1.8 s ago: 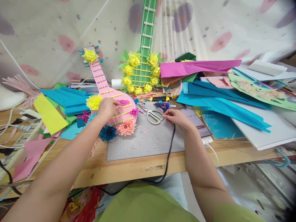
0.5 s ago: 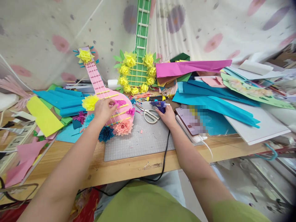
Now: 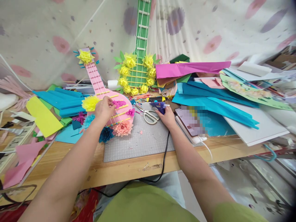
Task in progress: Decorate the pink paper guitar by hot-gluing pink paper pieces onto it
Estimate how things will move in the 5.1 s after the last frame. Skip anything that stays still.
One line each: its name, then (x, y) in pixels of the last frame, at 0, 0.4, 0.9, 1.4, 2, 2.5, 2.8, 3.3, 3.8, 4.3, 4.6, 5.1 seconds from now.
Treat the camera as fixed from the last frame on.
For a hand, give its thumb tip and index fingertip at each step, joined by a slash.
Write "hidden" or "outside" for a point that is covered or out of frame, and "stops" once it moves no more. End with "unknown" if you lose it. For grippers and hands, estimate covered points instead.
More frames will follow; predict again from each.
blue hot glue gun: (160, 106) (160, 106) (160, 106) (160, 106) (160, 106) (159, 106) (159, 105) (162, 101) (147, 116) stops
small pink paper piece: (113, 104) (112, 103) (112, 103) (112, 103) (112, 103) (108, 101) (108, 100) (117, 108) (125, 116) stops
left hand: (114, 106)/(112, 102) (112, 105)/(112, 103) (112, 103)/(111, 103) (113, 105)/(111, 106) (111, 105)/(110, 104) (110, 102)/(108, 102) (108, 102)/(107, 102) (119, 110)/(117, 107) (124, 119)/(123, 118) (125, 119)/(124, 119) stops
right hand: (155, 110)/(160, 108) (155, 110)/(159, 108) (155, 109)/(160, 108) (155, 109)/(160, 108) (155, 110)/(159, 108) (156, 110)/(159, 108) (156, 110)/(159, 109) (158, 105)/(159, 106) (142, 120)/(147, 123) stops

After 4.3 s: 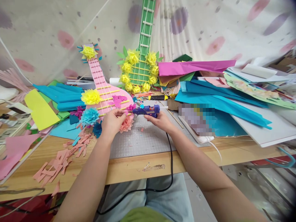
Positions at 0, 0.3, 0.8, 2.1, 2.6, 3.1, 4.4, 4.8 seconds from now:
blue hot glue gun: (148, 111) (148, 111) (147, 111) (160, 101) stops
small pink paper piece: (127, 111) (127, 111) (128, 111) (122, 101) (124, 104) (125, 103) (131, 107) (132, 108)
left hand: (126, 115)/(125, 114) (126, 114)/(125, 114) (127, 115)/(126, 114) (122, 100)/(121, 100) (121, 105)/(123, 105) (123, 104)/(124, 107) (129, 105)/(129, 106) (129, 106)/(127, 107)
right hand: (144, 116)/(147, 119) (143, 116)/(146, 118) (143, 116)/(146, 119) (160, 100)/(170, 93) (128, 109)/(124, 107) (127, 107)/(126, 108) (132, 113)/(133, 115) (131, 112)/(132, 114)

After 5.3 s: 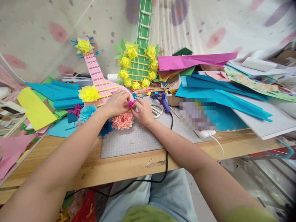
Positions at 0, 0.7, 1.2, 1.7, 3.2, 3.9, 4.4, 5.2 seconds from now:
blue hot glue gun: (160, 97) (160, 97) (160, 97) (160, 97) (166, 89) (145, 105) (144, 106) (154, 98)
small pink paper piece: hidden hidden hidden (119, 95) (122, 99) (123, 105) (125, 106) (127, 105)
left hand: (128, 106)/(128, 104) (129, 104)/(132, 103) (129, 104)/(132, 102) (121, 95)/(122, 91) (122, 101)/(122, 101) (121, 106)/(121, 106) (122, 106)/(122, 107) (125, 106)/(125, 106)
right hand: (132, 107)/(132, 109) (134, 107)/(133, 102) (134, 106)/(133, 102) (137, 104)/(140, 100) (160, 95)/(159, 97) (141, 111)/(141, 110) (140, 112)/(140, 110) (149, 102)/(150, 102)

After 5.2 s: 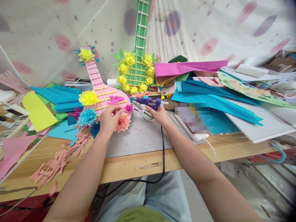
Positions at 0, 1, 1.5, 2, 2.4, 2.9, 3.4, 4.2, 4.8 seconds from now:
blue hot glue gun: (150, 102) (158, 101) stops
small pink paper piece: (124, 109) (133, 112) (138, 110) (137, 107) (131, 104) (130, 106) stops
left hand: (122, 110)/(122, 109) (133, 114)/(133, 105) (126, 102)/(128, 101) (133, 111)/(134, 110) (131, 115)/(133, 113) (131, 115)/(133, 114) (131, 115)/(133, 113) (132, 115)/(133, 114) (122, 109)/(125, 99)
right hand: (145, 106)/(146, 106) (135, 117)/(133, 106) (142, 111)/(145, 103) (139, 104)/(144, 100) (131, 103)/(135, 99) (130, 105)/(133, 101) (130, 106)/(132, 102) (129, 107)/(132, 102) (132, 109)/(132, 102)

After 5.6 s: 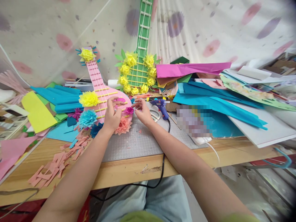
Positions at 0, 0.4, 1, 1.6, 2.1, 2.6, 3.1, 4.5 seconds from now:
blue hot glue gun: (160, 104) (160, 104) (160, 104) (160, 104) (160, 104) (156, 103) (141, 115) (161, 101)
small pink paper piece: hidden hidden (108, 104) (110, 103) (111, 100) (115, 110) (122, 115) (121, 114)
left hand: (118, 109)/(119, 99) (115, 109)/(117, 99) (113, 106)/(109, 106) (114, 106)/(112, 105) (113, 106)/(111, 100) (117, 113)/(117, 115) (120, 118)/(119, 120) (121, 116)/(122, 117)
right hand: (136, 112)/(135, 103) (156, 96)/(157, 90) (170, 96)/(166, 99) (154, 107)/(159, 107) (158, 108)/(160, 107) (149, 107)/(150, 110) (137, 119)/(138, 118) (154, 103)/(155, 107)

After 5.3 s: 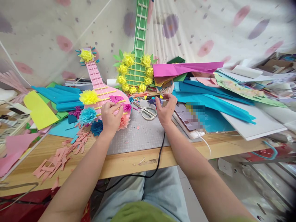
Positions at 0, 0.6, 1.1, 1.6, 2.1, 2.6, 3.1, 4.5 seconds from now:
small pink paper piece: (122, 105) (141, 99) (140, 102) (140, 107) (137, 112) (132, 111) (131, 109) (130, 107)
left hand: (121, 106)/(123, 106) (141, 100)/(142, 102) (142, 102)/(143, 103) (138, 105)/(139, 99) (131, 110)/(134, 102) (128, 107)/(131, 106) (128, 107)/(130, 106) (127, 106)/(129, 103)
right hand: (157, 97)/(162, 95) (141, 106)/(142, 109) (142, 105)/(141, 107) (144, 104)/(146, 107) (136, 113)/(139, 114) (132, 111)/(134, 113) (131, 110)/(133, 112) (130, 110)/(130, 110)

